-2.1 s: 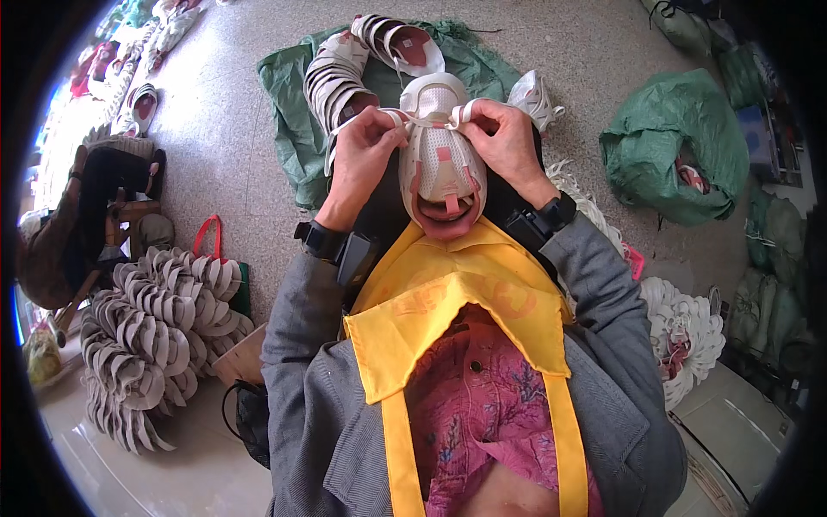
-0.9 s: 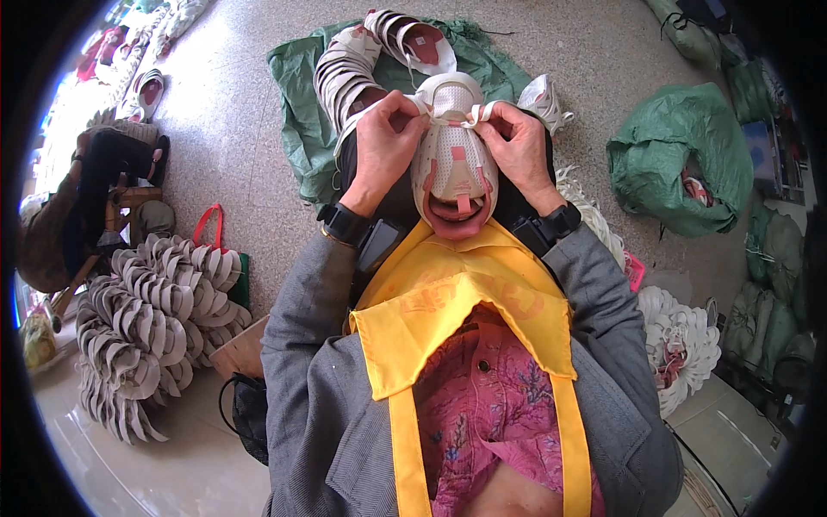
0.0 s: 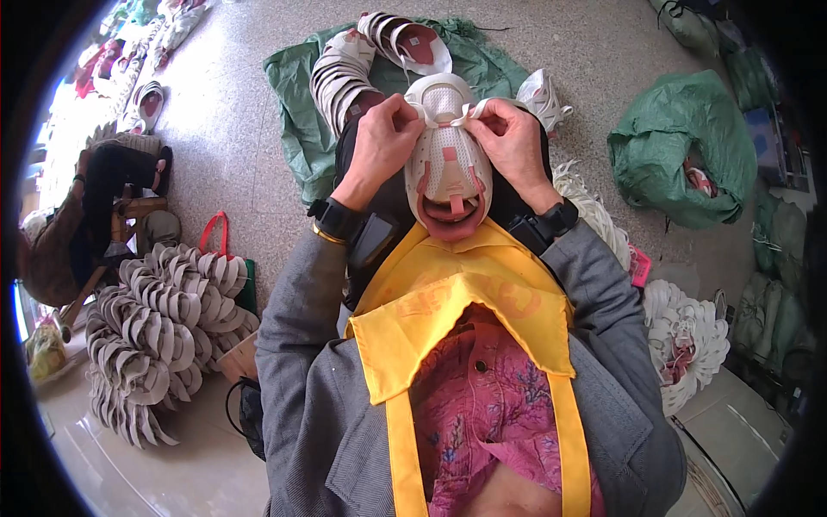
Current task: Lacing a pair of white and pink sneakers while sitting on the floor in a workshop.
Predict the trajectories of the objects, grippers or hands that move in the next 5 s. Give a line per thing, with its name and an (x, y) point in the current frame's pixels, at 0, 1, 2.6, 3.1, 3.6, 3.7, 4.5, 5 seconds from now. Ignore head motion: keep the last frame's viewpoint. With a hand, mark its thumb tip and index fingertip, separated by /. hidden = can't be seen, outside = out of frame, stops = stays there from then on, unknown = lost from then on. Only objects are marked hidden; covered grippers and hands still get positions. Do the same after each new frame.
white flat shoelace: (443, 123) (444, 124) (466, 133) (468, 129) (441, 132) (438, 140) (438, 134) (438, 133)
left hand: (418, 123)/(411, 121) (426, 126)/(407, 127) (460, 141)/(457, 128) (453, 146)/(461, 126) (406, 160)/(401, 159) (402, 164)/(395, 163) (416, 136)/(420, 109) (414, 137)/(420, 120)
right hand: (465, 121)/(471, 116) (469, 148)/(471, 118) (471, 133)/(474, 125) (468, 130)/(468, 121) (465, 133)/(469, 120) (460, 132)/(462, 120) (436, 143)/(442, 132) (436, 140)/(440, 130)

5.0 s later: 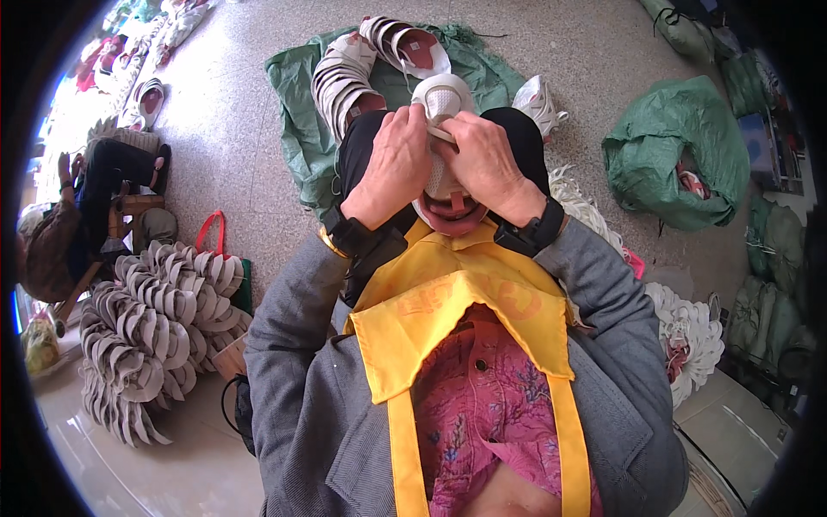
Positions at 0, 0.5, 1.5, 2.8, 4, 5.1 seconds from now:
white and pink sneaker upper: (446, 156) (445, 157) (451, 154) (462, 163) (454, 156) (449, 156)
white flat shoelace: (439, 133) (441, 134) (483, 172) (484, 112) (466, 108) hidden
left hand: (416, 136)/(423, 120) (420, 130)/(425, 120) (431, 128)/(436, 112) (480, 109)/(477, 118) (469, 139)/(452, 107) (444, 99)/(440, 95)
right hand: (437, 141)/(441, 131) (435, 140)/(442, 130) (530, 222)/(541, 222) (495, 108)/(488, 101) (471, 19)/(475, 39) unknown

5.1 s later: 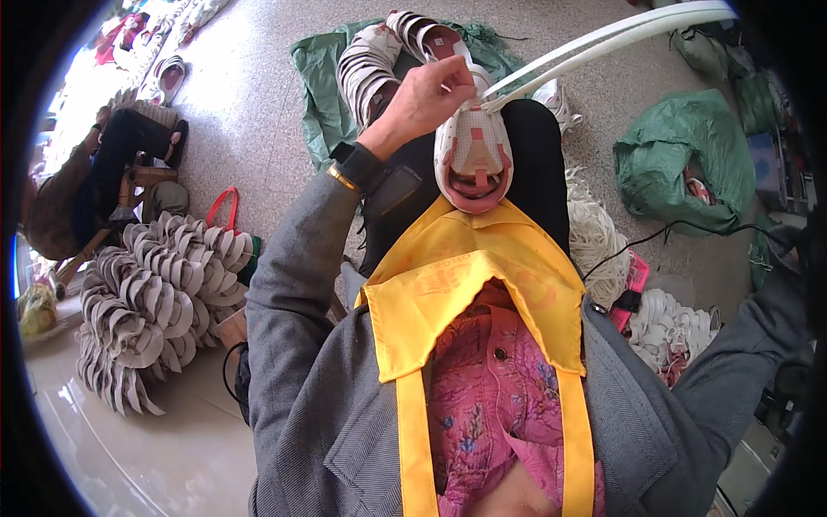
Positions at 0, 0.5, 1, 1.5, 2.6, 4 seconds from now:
white flat shoelace: hidden (576, 66) (532, 124) (442, 117) (476, 121) (476, 115)
left hand: (471, 86)/(466, 83) (487, 105)/(483, 96) (433, 125)/(419, 122) (274, 155)/(265, 167) (449, 108)/(448, 100) (456, 106)/(448, 112)

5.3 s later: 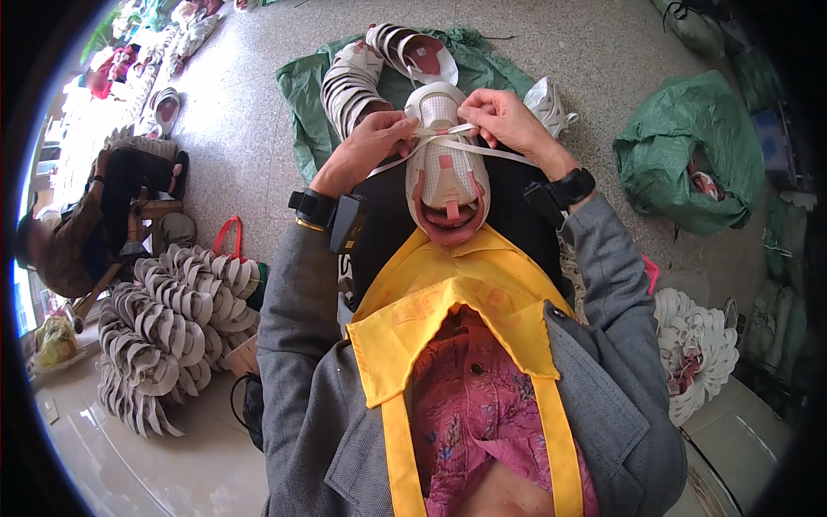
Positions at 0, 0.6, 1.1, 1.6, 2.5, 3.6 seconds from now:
white flat shoelace: (439, 136) (440, 134) (449, 139) (455, 142) (434, 145) (431, 128)
left hand: (417, 118)/(421, 134) (421, 120)/(421, 130) (431, 143)/(417, 133) (431, 147)/(419, 141) (386, 165)/(374, 166) (423, 111)/(415, 111)
right hand: (459, 111)/(460, 116) (465, 113)/(467, 114) (485, 155)/(490, 160) (501, 163)/(506, 163) (457, 159)/(472, 146) (451, 140)/(450, 135)

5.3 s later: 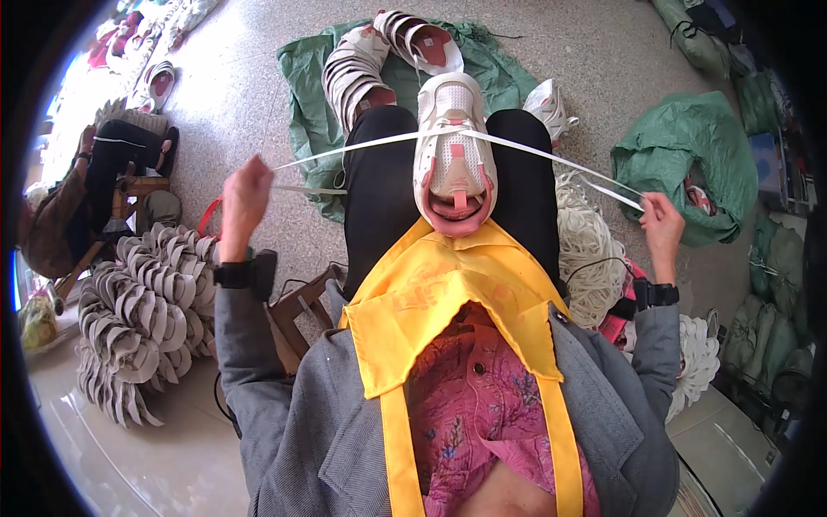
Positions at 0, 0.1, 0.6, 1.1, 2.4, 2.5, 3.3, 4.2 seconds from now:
left hand: (271, 172)/(267, 171) (227, 184)/(223, 186) (163, 215)/(162, 221) (158, 209)/(157, 208) (407, 136)/(401, 140) (408, 135)/(401, 139) (415, 122)/(412, 124) (423, 135)/(418, 132)
right hand: (644, 197)/(643, 192) (659, 210)/(656, 206) (677, 230)/(675, 225) (659, 216)/(658, 222) (491, 127)/(485, 121) (490, 127)/(484, 122) (475, 135)/(477, 130) (475, 135)/(476, 131)

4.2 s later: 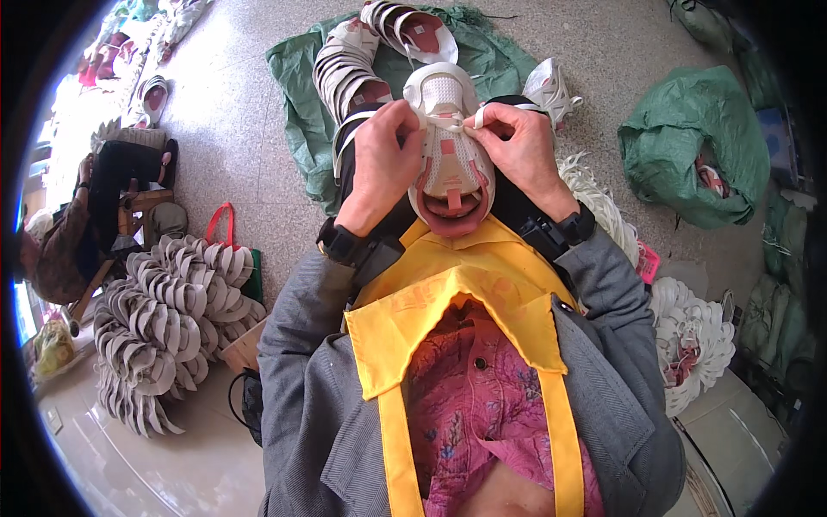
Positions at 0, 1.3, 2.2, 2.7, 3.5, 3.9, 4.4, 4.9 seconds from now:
white flat shoelace: (447, 123) (453, 122) (452, 122) (449, 116) (428, 121) (427, 117) (463, 134) (459, 124)
left hand: (415, 131)/(410, 128) (426, 140)/(417, 118) (425, 141)/(415, 122) (426, 137)/(418, 118) (421, 133)/(419, 124) (420, 133)/(419, 122) (425, 133)/(420, 113) (456, 123)/(457, 120)
right hand: (470, 126)/(471, 122) (485, 140)/(487, 123) (488, 128)/(487, 119) (482, 134)/(480, 126) (432, 136)/(440, 130) (435, 131)/(440, 125) (513, 159)/(524, 162) (475, 110)/(474, 121)

